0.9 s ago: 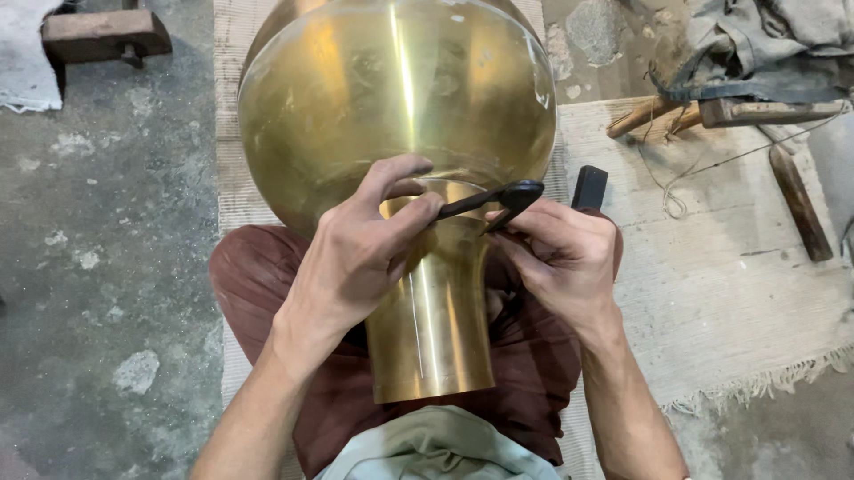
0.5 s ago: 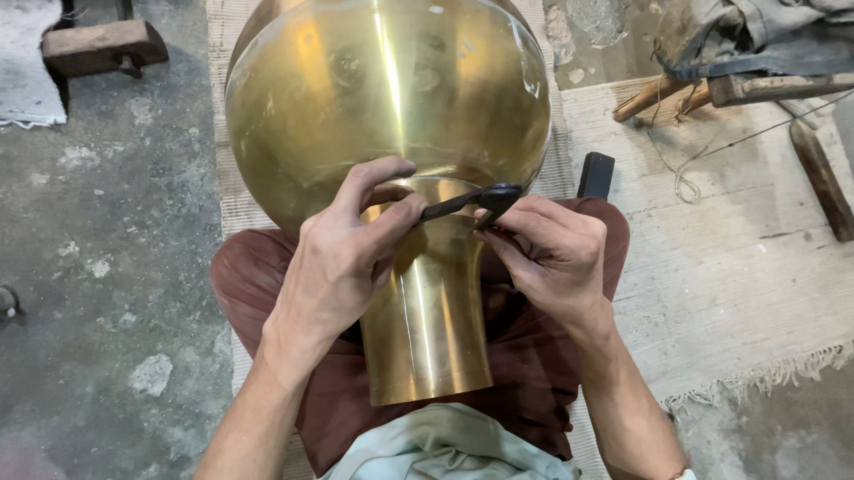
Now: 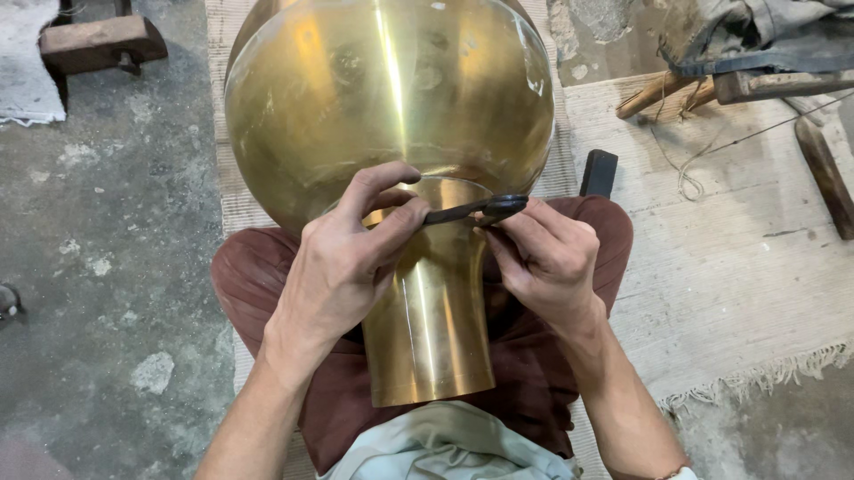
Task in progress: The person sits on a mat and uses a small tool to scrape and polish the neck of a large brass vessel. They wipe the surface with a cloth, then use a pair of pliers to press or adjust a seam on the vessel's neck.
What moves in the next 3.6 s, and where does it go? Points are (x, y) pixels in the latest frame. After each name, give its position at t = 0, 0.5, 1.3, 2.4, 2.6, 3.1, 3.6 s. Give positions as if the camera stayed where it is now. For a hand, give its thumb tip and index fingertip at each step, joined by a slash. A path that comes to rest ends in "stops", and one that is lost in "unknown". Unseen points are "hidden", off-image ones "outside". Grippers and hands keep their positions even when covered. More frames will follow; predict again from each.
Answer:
black metal divider calipers: (478, 209) (484, 211) (295, 180) (268, 161) (286, 145) (308, 158) (399, 153)
large brass vessel: (398, 163) (398, 163) (395, 164) (416, 141) (410, 143) (400, 145) (400, 145)
left hand: (401, 241)/(422, 204) (403, 244)/(422, 211) (356, 186)/(343, 177) (327, 204)/(316, 195) (348, 201)/(340, 191) (369, 213)/(362, 204) (410, 203)/(402, 183)
right hand: (486, 226)/(485, 211) (486, 225)/(487, 211) (470, 285)/(417, 289) (517, 295)/(490, 290) (504, 317)/(530, 231) (436, 344)/(414, 275) (499, 184)/(493, 153)

